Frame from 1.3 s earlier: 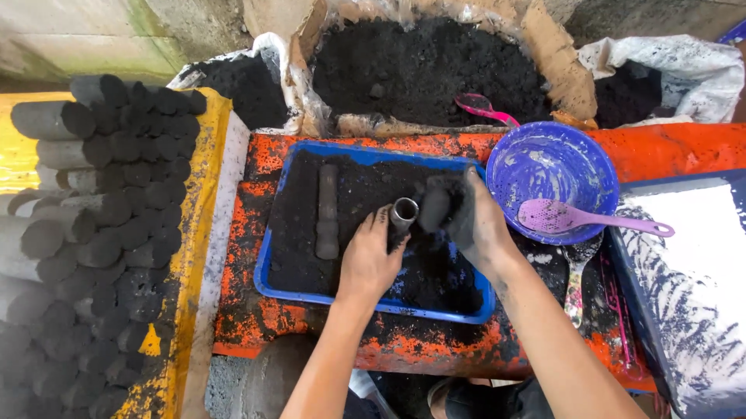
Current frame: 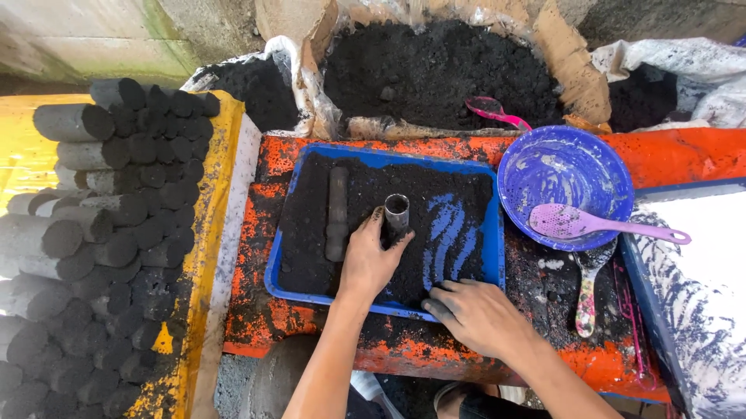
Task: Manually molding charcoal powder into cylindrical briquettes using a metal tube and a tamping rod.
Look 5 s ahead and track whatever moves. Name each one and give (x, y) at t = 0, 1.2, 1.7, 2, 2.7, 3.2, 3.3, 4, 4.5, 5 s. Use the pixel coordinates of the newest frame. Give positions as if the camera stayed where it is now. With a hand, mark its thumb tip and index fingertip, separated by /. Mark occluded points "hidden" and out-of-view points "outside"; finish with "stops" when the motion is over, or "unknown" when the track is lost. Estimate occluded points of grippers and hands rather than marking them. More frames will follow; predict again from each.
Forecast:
dark tamping rod: (337, 214) (337, 214) (337, 214) (337, 214) (337, 214) (337, 214) (337, 214) (480, 203) (412, 258) (399, 254)
metal tube mold: (395, 216) (399, 217) (404, 222) (405, 223) (401, 225) (412, 222) (413, 218) (418, 240) (412, 252) (406, 254)
left hand: (410, 232)/(397, 217) (407, 231)/(387, 209) (409, 236)/(392, 211) (408, 237)/(398, 213) (405, 234)/(395, 215) (402, 243)/(402, 231) (398, 244)/(399, 234) (428, 258)/(414, 232) (426, 266)/(411, 249) (413, 261)/(396, 266)
right hand: (424, 306)/(430, 292) (407, 297)/(406, 275) (437, 234)/(432, 235) (418, 233)/(415, 215) (417, 225)/(404, 198) (341, 268)/(340, 218) (328, 256)/(333, 198) (483, 178)/(528, 171) (439, 266)/(444, 218) (427, 261)/(424, 218)

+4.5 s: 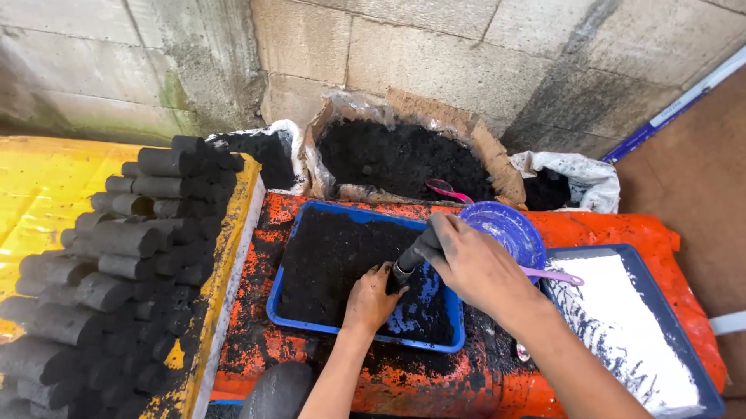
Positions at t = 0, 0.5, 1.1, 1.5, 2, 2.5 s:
dark tamping rod: (420, 248) (404, 256) (401, 263) (405, 260) (398, 256) (394, 260)
left hand: (409, 287)/(396, 275) (398, 284)/(385, 288) (401, 288)/(388, 277) stops
right hand: (432, 259)/(433, 232) (420, 265)/(415, 239) (416, 275)/(428, 260) (431, 259)/(421, 252) (413, 262)/(416, 252) (397, 263)/(395, 245)

